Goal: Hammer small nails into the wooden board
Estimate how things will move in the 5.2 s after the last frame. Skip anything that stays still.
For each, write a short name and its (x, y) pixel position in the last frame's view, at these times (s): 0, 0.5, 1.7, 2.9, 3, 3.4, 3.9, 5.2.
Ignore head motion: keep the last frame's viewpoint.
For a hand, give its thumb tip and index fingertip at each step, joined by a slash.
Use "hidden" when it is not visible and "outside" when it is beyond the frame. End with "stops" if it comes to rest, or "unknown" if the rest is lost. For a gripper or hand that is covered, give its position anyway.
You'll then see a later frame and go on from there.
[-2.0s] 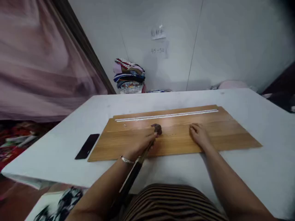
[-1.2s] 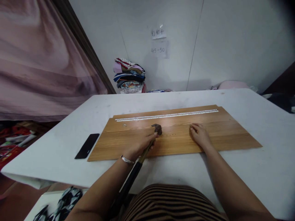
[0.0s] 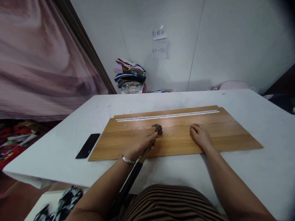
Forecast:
claw hammer with yellow and black handle: (140, 163) (139, 155) (185, 150) (191, 159) (189, 159) (187, 162) (186, 163) (184, 163)
left hand: (157, 132)/(158, 138) (153, 122)/(155, 127) (148, 124)/(148, 129) (140, 127)/(139, 128) stops
right hand: (192, 128)/(189, 127) (192, 128)/(189, 126) (172, 128)/(168, 127) (172, 140)/(169, 139) (170, 140)/(167, 140) (169, 142)/(167, 142) (167, 144)/(167, 145) (166, 144)/(167, 144)

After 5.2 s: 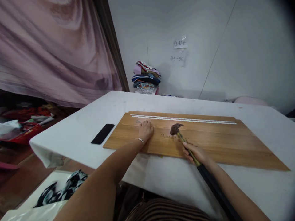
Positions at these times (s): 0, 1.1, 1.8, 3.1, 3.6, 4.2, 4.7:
claw hammer with yellow and black handle: (199, 166) (195, 166) (197, 166) (196, 166) (193, 166) stops

